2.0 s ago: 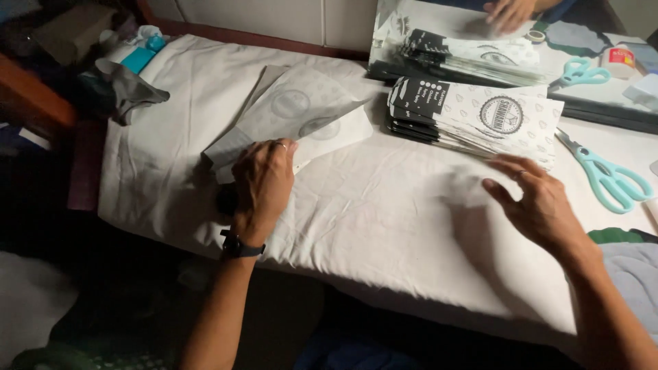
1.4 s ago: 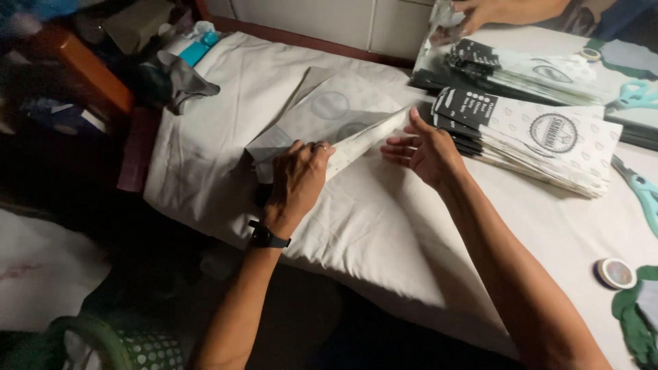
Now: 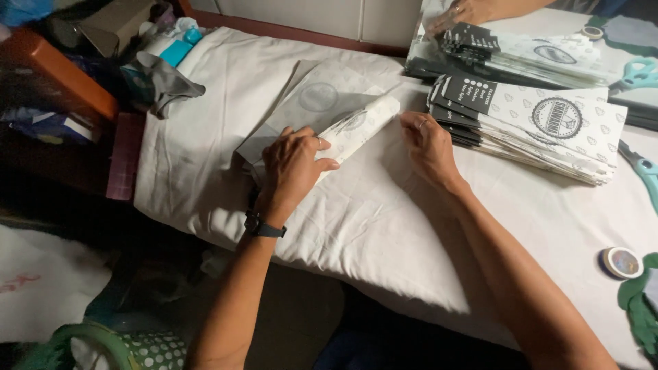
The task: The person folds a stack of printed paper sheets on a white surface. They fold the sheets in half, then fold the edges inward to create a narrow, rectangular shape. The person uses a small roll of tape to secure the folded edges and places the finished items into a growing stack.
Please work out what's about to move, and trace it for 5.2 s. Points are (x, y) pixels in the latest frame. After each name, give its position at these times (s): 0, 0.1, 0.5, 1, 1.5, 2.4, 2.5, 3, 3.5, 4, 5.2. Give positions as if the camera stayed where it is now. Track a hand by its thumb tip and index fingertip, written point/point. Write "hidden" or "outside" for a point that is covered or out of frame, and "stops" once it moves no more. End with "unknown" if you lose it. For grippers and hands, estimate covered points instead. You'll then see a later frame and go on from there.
printed shawarma wrapper paper: (331, 134) (331, 133) (332, 129) (332, 124) (336, 123) (388, 153) (426, 194) (541, 231) (548, 229) (544, 222) (541, 235)
left hand: (334, 167)/(326, 148) (333, 167)/(326, 148) (329, 156)/(326, 148) (321, 146)/(322, 146) (335, 158)/(327, 127) (369, 198)/(386, 188) (406, 247)/(423, 235) (418, 209)/(384, 197) (429, 212)/(423, 206) (419, 216)/(407, 211) (442, 227)/(426, 226)
right hand: (406, 132)/(401, 122) (405, 132)/(400, 122) (403, 133)/(401, 122) (403, 133)/(400, 120) (391, 38)/(366, 68) (446, 107)/(436, 103) (477, 176)/(471, 166) (607, 265)/(638, 245) (607, 258)/(626, 269) (611, 255)/outside (599, 271)/(630, 257)

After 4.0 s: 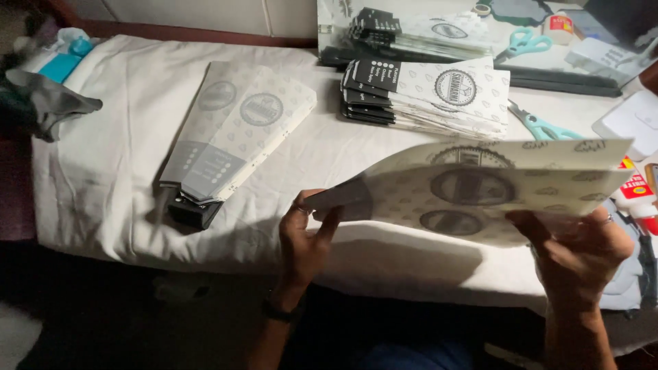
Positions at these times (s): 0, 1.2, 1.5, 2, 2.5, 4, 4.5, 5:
printed shawarma wrapper paper: (447, 195) (447, 208) (449, 212) (449, 217) (450, 218) (423, 221) stops
left hand: (340, 209)/(329, 206) (363, 215)/(350, 217) (364, 219)/(352, 212) (362, 221)/(348, 218) (361, 222)/(351, 220) (395, 263)/(398, 264) (394, 261)/(395, 267) (401, 272)/(391, 272)
right hand: (512, 214)/(555, 233) (502, 231)/(525, 213) (499, 233)/(519, 218) (500, 236)/(520, 219) (499, 239)/(510, 238) (501, 265)/(502, 253) (505, 263)/(513, 244) (500, 254)/(504, 244)

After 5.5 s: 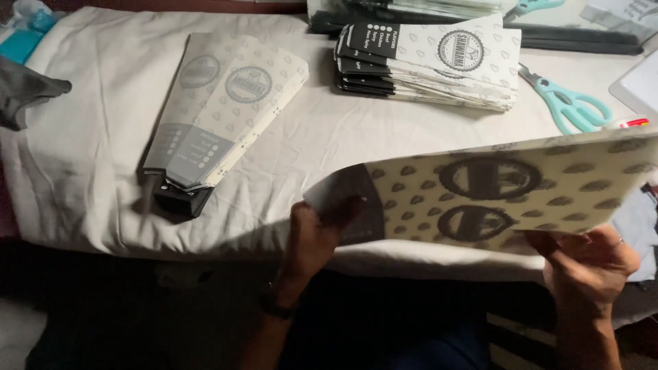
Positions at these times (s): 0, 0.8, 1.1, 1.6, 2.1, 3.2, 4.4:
printed shawarma wrapper paper: (458, 201) (458, 207) (477, 187) (477, 171) (442, 196) (423, 191) (419, 192)
left hand: (362, 206)/(358, 202) (367, 211)/(356, 214) (373, 188)/(361, 192) (392, 233)/(385, 235) (378, 240)/(378, 238) (363, 239)/(362, 237) (345, 252)/(339, 242)
right hand: (532, 238)/(564, 218) (509, 231)/(519, 244) (534, 207)/(571, 186) (535, 211)/(542, 196) (506, 223)/(509, 205) (397, 252)/(388, 244) (393, 251)/(385, 246)

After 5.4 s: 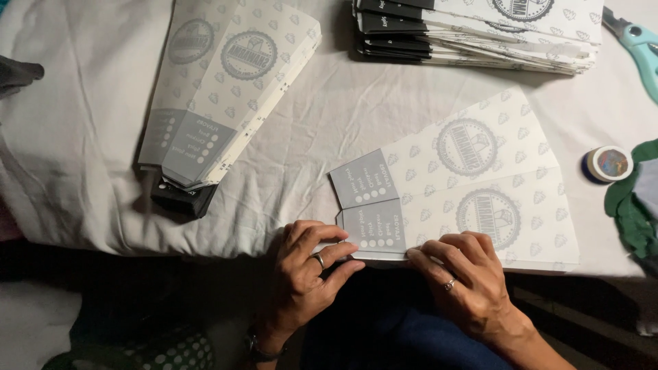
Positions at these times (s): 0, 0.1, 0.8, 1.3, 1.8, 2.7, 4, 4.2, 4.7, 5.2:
left hand: (364, 256)/(355, 249) (363, 255)/(355, 251) (362, 242)/(350, 250) (363, 240)/(349, 250) (394, 250)/(396, 241) (370, 260)/(431, 250) (367, 253)/(458, 253) (367, 253)/(458, 254) (362, 252)/(454, 253) (368, 257)/(455, 253)
right hand: (418, 257)/(412, 252) (421, 257)/(411, 252) (416, 244)/(419, 245) (417, 245)/(424, 246) (418, 238)/(435, 236) (446, 247)/(454, 246) (501, 252)/(519, 252) (512, 254)/(520, 253) (520, 253)/(531, 248) (580, 184)/(613, 169)

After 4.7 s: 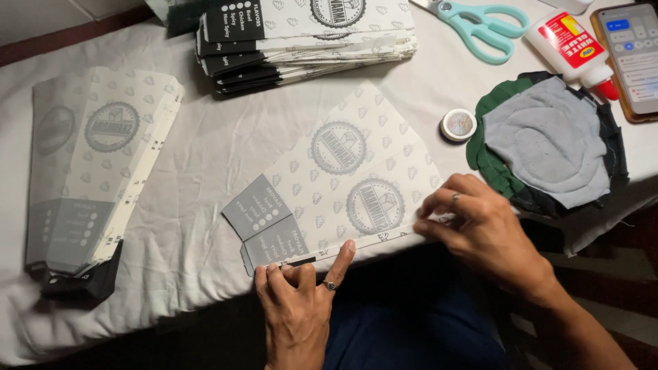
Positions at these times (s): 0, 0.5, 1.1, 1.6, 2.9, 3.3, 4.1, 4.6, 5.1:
printed shawarma wrapper paper: (338, 189) (337, 189) (338, 192) (336, 191) (322, 198) (338, 189) (336, 190) (338, 185) (344, 192)
small round white tape roll: (459, 124) (457, 124) (435, 231) (440, 226) (300, 262) (269, 262) (211, 263) (186, 260) (186, 260)
left hand: (280, 271)/(348, 246) (286, 275)/(349, 246) (285, 274)/(346, 248) (292, 277)/(347, 248) (330, 297)/(303, 259) (340, 271)/(321, 262) (217, 266)/(213, 262) (305, 183)/(273, 154) (301, 190)/(294, 208)
right hand: (415, 225)/(423, 217) (447, 147)/(464, 126) (442, 249)/(431, 231) (440, 247)/(433, 230) (330, 276)/(320, 237) (359, 259)/(352, 253) (356, 254)/(350, 252) (355, 255)/(347, 249) (358, 261)/(348, 246)

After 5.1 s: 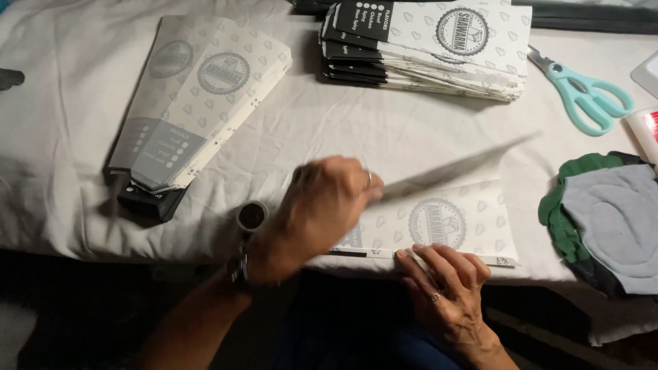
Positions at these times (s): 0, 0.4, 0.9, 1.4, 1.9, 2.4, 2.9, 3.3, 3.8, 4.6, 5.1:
printed shawarma wrapper paper: (416, 203) (421, 225) (418, 228) (416, 228) (418, 227) (419, 225) (420, 224) (420, 224) (415, 225) (434, 227) (420, 228)
small round white tape roll: (251, 216) (251, 216) (251, 216) (251, 216) (251, 216) (251, 216) (251, 216) (251, 216) (251, 216) (251, 216) (348, 219)
left hand: (378, 188)/(365, 202) (361, 245)/(366, 261) (367, 244)/(365, 264) (362, 246)/(371, 253) (351, 246)/(353, 258) (332, 238)/(342, 268) (338, 237)/(343, 266) (353, 234)/(351, 255) (360, 247)/(367, 248) (407, 260)/(417, 250) (391, 269)/(415, 245)
right hand: (405, 271)/(402, 254) (412, 274)/(406, 263) (450, 265)/(436, 257) (463, 265)/(450, 259) (477, 270)/(453, 254) (478, 278)/(458, 250) (488, 271)/(468, 247) (503, 281)/(479, 254) (509, 272)/(472, 259) (273, 251)/(266, 241) (364, 239)/(348, 220)

